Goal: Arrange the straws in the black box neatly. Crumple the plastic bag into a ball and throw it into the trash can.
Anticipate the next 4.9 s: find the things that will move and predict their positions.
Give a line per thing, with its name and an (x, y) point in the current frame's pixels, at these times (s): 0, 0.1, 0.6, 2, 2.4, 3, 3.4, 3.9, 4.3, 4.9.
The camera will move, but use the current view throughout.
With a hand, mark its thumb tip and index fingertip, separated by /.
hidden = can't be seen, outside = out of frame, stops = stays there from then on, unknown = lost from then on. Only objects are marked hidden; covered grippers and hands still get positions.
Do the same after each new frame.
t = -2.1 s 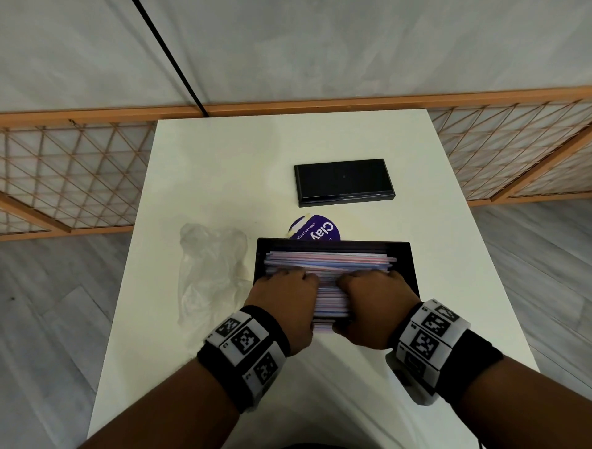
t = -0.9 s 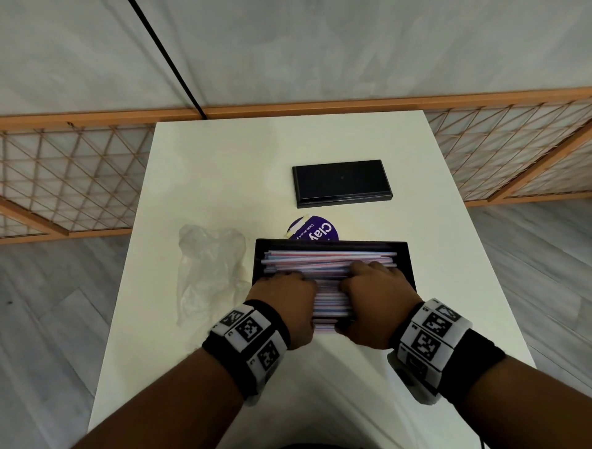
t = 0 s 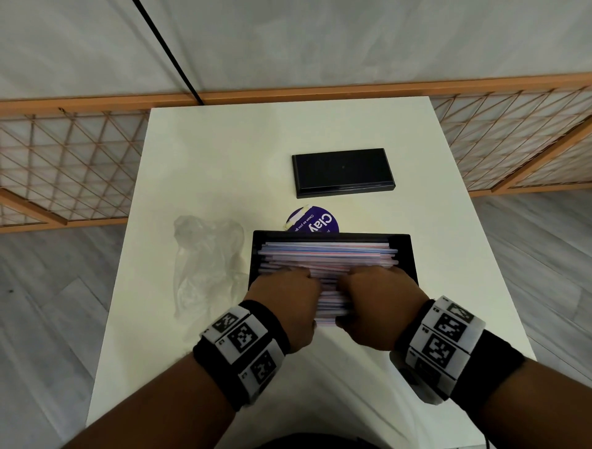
left hand: (317, 317)/(316, 294) (317, 321)/(313, 296) (317, 319)/(314, 287) (308, 321)/(313, 302) (309, 319)/(317, 299) (307, 321)/(314, 303) (306, 316)/(311, 286) (309, 314)/(310, 307) (305, 278)/(307, 279) (214, 284)/(229, 292)
right hand: (338, 319)/(344, 301) (338, 318)/(347, 304) (337, 322)/(344, 301) (341, 320)/(346, 306) (345, 319)/(341, 301) (344, 320)/(345, 305) (354, 328)/(355, 307) (334, 318)/(346, 312) (352, 292)/(363, 295) (458, 313)/(455, 312)

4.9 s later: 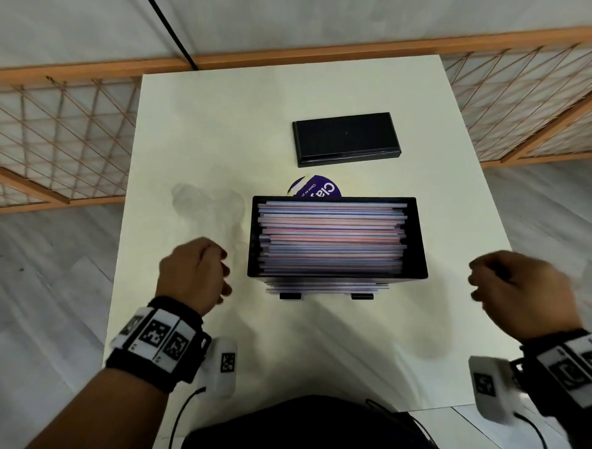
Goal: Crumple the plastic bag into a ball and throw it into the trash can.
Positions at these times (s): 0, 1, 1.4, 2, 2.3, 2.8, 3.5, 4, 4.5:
small bunch of striped straws: (327, 288) (325, 289) (325, 300) (340, 248) (338, 247) hidden hidden hidden hidden
thin pair of striped straws: hidden hidden (330, 295) (330, 295) (330, 295) (331, 286) (312, 282) hidden hidden
left hand: (215, 252)/(230, 259) (271, 288)/(274, 294) (270, 301)/(271, 301) (265, 238)/(269, 240) (277, 236)/(270, 229) (279, 300)/(276, 304) (254, 285)/(248, 281) (249, 212)/(245, 215) (256, 192)/(276, 202)
right hand: (464, 277)/(460, 276) (369, 305)/(374, 285) (377, 297)/(379, 305) (412, 245)/(402, 246) (406, 241)/(403, 233) (390, 273)/(393, 272) (341, 306)/(340, 278) (358, 270)/(359, 267) (416, 225)/(408, 235)

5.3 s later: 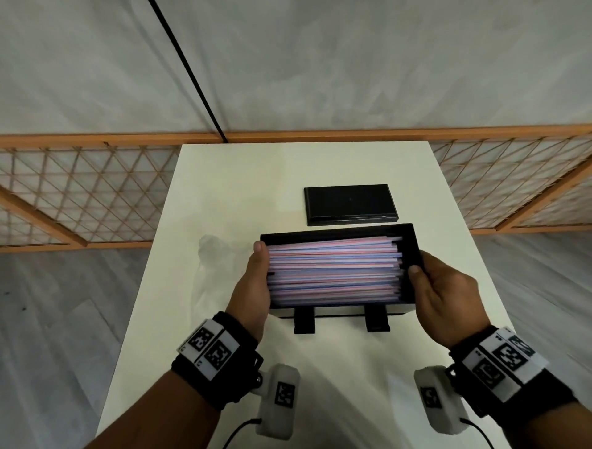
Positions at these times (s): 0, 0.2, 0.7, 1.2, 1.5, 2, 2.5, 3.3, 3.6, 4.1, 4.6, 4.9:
black straw dispenser box: (340, 269) (338, 284) (336, 289) stops
large pile of striped straws: (334, 270) (336, 282) (329, 288) (326, 287) (328, 287) (327, 285) (327, 287) (323, 287) (322, 286) (335, 289) stops
clear plastic bag: (221, 276) (221, 276) (221, 276) (221, 276) (221, 276) (221, 276) (221, 276) (221, 276) (221, 276) (227, 268) (347, 196) (430, 209)
left hand: (261, 240)/(287, 247) (269, 252)/(290, 260) (255, 237)/(265, 252) (272, 232)/(292, 254) (284, 232)/(303, 255) (315, 243)/(321, 270) (323, 254)/(322, 285) (225, 226)/(249, 251) (226, 239)/(230, 254) (232, 278)/(231, 300) (348, 236)/(347, 248) (391, 316)/(396, 206)
right hand: (419, 265)/(403, 258) (412, 285)/(395, 272) (406, 272)/(415, 273) (345, 267)/(350, 272) (352, 257)/(350, 262) (343, 261)/(338, 264) (345, 257)/(339, 263) (336, 266)/(339, 278) (335, 261)/(331, 266) (381, 221)/(396, 235) (339, 245)/(336, 204) (366, 232)/(374, 250)

